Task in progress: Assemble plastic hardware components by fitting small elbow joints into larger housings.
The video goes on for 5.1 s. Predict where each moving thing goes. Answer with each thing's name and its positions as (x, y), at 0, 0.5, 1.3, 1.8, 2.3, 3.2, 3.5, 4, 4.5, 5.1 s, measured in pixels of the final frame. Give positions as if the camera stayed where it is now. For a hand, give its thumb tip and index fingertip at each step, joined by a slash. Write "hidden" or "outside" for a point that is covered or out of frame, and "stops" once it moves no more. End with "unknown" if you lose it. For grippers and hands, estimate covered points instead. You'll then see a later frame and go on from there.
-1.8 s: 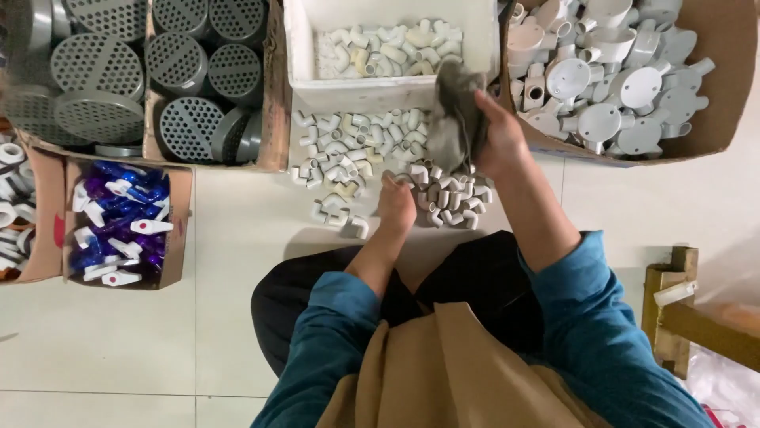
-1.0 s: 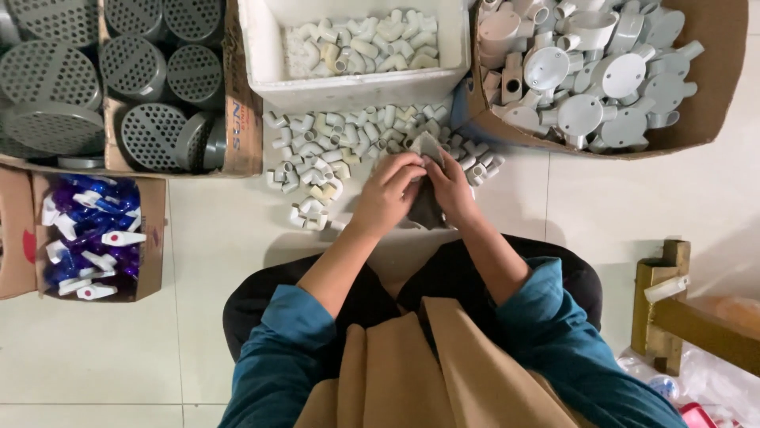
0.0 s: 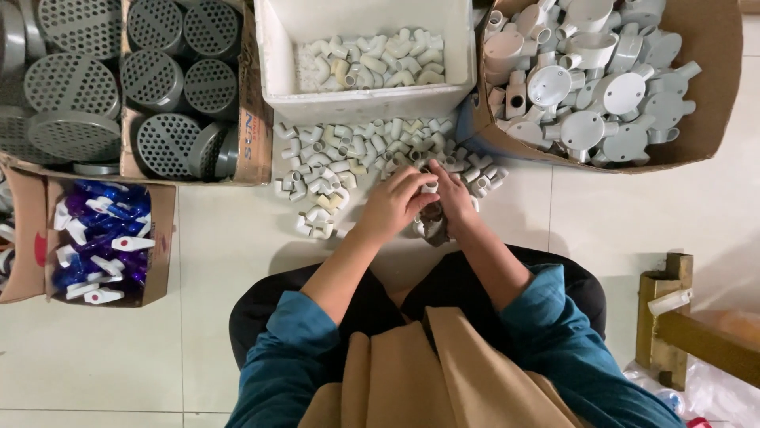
gray cleaning cloth: (435, 221) (437, 220) (413, 167) (437, 159) (435, 181) (445, 192) (429, 178) (428, 185) (450, 156) (427, 163)
small white plastic elbow joint: (429, 187) (427, 176) (403, 186) (441, 186) (415, 161) (411, 171) (402, 156) (401, 156) (408, 171) (407, 160)
left hand: (438, 192)/(438, 175) (428, 177)/(433, 167) (430, 180)/(410, 171) (447, 194)/(441, 181) (411, 165)/(415, 152) (421, 179)/(417, 163) (410, 160)/(401, 146) (411, 163)/(398, 145) (403, 166)/(405, 154) (415, 168)/(398, 151)
right hand: (431, 159)/(431, 178) (430, 163)/(424, 179) (423, 176)/(410, 160) (444, 152)/(438, 153) (436, 161)/(429, 146) (447, 181)/(443, 169) (423, 169)/(425, 160) (417, 182)/(418, 171) (441, 163)/(440, 155) (432, 162)/(416, 143)

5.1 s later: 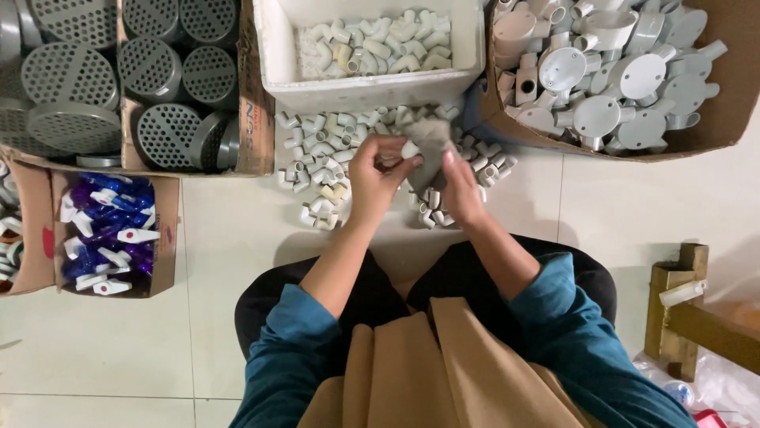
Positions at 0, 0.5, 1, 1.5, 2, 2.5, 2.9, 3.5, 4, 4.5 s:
gray cleaning cloth: (430, 152) (440, 205) (446, 158) (439, 100) (453, 165) (445, 141) (441, 190) (447, 144) (452, 130) (471, 139)
small white plastic elbow joint: (410, 150) (442, 175) (443, 115) hidden hidden hidden hidden hidden hidden hidden
small cream plastic elbow joint: hidden hidden hidden hidden (393, 148) (412, 159) (431, 171) (429, 155) (427, 141) (437, 161)
left hand: (418, 157)/(401, 140) (445, 175)/(444, 162) (413, 145)/(399, 118) (409, 213)/(401, 195) (401, 175)/(401, 166) (430, 151)/(432, 156) (439, 180)/(419, 166) (432, 146)/(431, 167) (416, 139)/(431, 160) (453, 171)/(440, 167)
right hand: (435, 151)/(418, 131) (455, 137)/(450, 150) (450, 117)/(447, 128) (450, 47)/(429, 66) (472, 143)/(464, 143) (443, 141)/(446, 143) (431, 138)/(437, 146) (421, 154)/(435, 167) (458, 122)/(449, 136) (452, 130)/(444, 142)

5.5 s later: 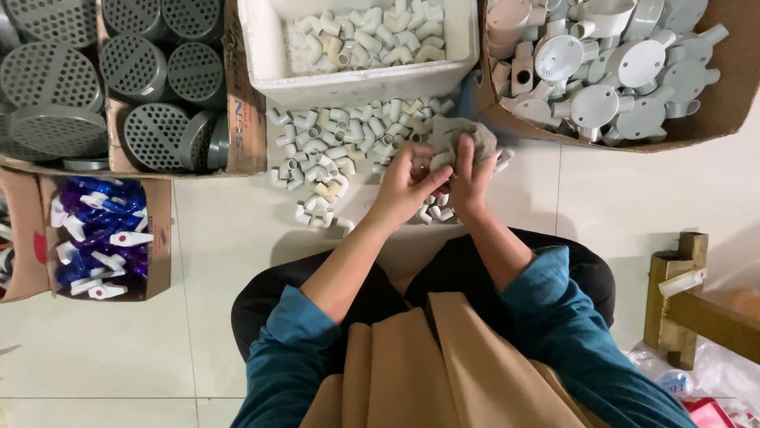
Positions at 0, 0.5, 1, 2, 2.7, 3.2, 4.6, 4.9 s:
gray cleaning cloth: (461, 138) (448, 135) (443, 148) (435, 161) (465, 146) (446, 154) (446, 144) (431, 159)
small cream plastic elbow joint: (441, 162) (430, 159) (414, 142) (409, 145) (421, 156) hidden hidden hidden
left hand: (448, 170)/(432, 155) (445, 169)/(429, 153) (417, 149)/(408, 141) (414, 147)/(401, 136) (413, 143)/(425, 160) (430, 171)/(421, 168) (398, 178)/(390, 174) (407, 175)/(386, 161)
right hand: (463, 139)/(463, 142) (449, 135)/(445, 142) (437, 133)/(430, 139) (440, 138)/(444, 145) (471, 155)/(461, 134) (447, 150)/(436, 146) (459, 155)/(455, 128) (447, 158)/(435, 125)

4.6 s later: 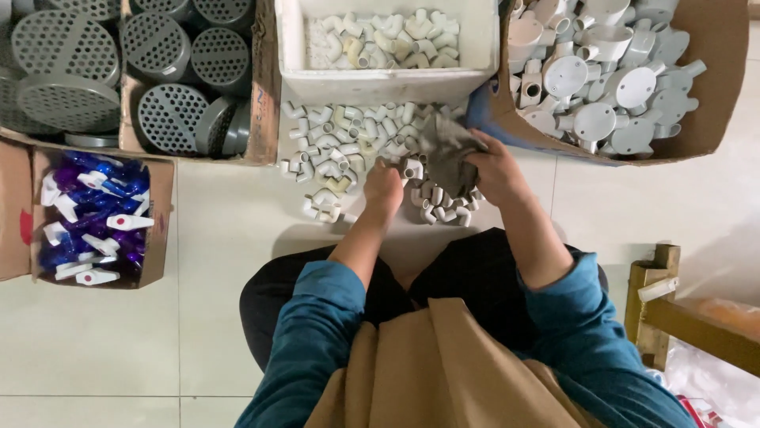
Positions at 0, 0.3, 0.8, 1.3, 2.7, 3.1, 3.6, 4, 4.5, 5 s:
gray cleaning cloth: (450, 152) (435, 166) (429, 157) (445, 141) (446, 186) (434, 152) (449, 150) (458, 134) (457, 154) (464, 148)
small white plastic elbow joint: (391, 155) (388, 165) (397, 141) (429, 158) (452, 160) (450, 162) (449, 164) (442, 150) (428, 161) (399, 126)
left hand: (396, 184)/(388, 180) (406, 181)/(385, 166) (399, 149)/(405, 141) (444, 163)/(433, 149) (454, 169)/(460, 150) (425, 148)/(429, 149) (451, 167)/(454, 162) (439, 153)/(450, 139) (439, 167)/(437, 154) (415, 135)/(397, 123)
right hand: (463, 164)/(460, 138) (450, 166)/(441, 134) (439, 162)/(448, 125) (460, 144)/(455, 128) (441, 143)/(424, 157) (447, 156)/(438, 140) (454, 131)/(447, 135) (460, 140)/(467, 130) (446, 161)/(455, 149) (457, 138)/(460, 140)

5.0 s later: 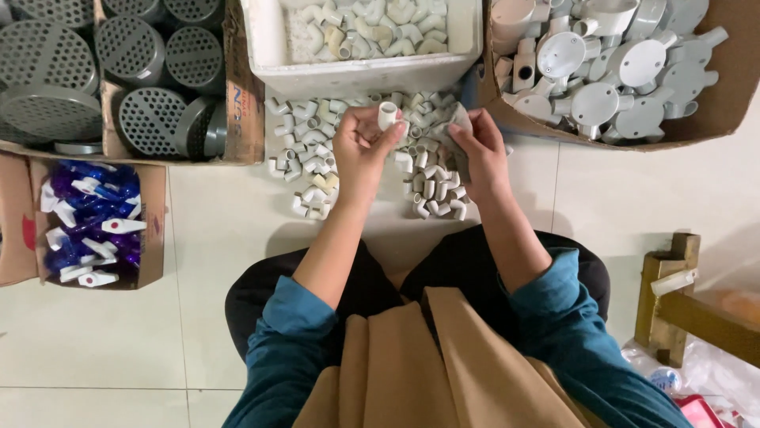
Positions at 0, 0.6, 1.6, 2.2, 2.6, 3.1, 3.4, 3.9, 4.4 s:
gray cleaning cloth: (458, 137) (433, 156) (441, 142) (455, 149) (449, 28) (442, 127) (428, 149) (450, 185) (426, 150)
small white plastic elbow joint: (388, 117) (407, 137) (439, 169) (449, 129) (411, 2) hidden hidden hidden hidden
small white plastic elbow joint: hidden hidden hidden hidden hidden hidden (409, 148) (437, 172) hidden
left hand: (403, 126)/(385, 113) (415, 133)/(413, 139) (442, 163)/(439, 160) (437, 147)/(419, 108) (382, 165)/(350, 138) (372, 157)/(368, 148) (420, 145)/(416, 138) (436, 177)/(439, 164) (408, 153)/(404, 162)
right hand: (451, 126)/(455, 128) (419, 159)/(428, 148) (446, 130)/(439, 145) (473, 113)/(441, 125) (478, 3)/(443, 8) (464, 94)/(429, 105) (444, 126)/(418, 120) (438, 142)/(430, 164) (413, 160)/(420, 151)

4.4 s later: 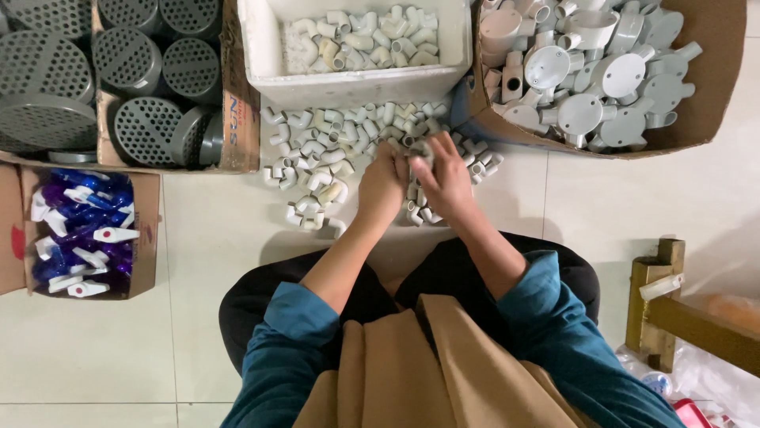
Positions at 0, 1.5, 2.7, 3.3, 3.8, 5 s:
gray cleaning cloth: (422, 152) (438, 199) (463, 148) (453, 129) (450, 147) (412, 49)
small white plastic elbow joint: hidden (432, 173) (453, 159) (430, 142) (428, 150) (380, 26)
left hand: (404, 155)/(400, 164) (455, 185)/(439, 163) (451, 170)/(444, 164) (434, 152)/(420, 143) (428, 163)/(424, 151) (390, 23)/(389, 16)
right hand: (409, 161)/(416, 154) (431, 150)/(422, 147) (466, 121)/(450, 134) (451, 117)/(459, 119) (450, 138)/(445, 133) (418, 16)/(416, 31)

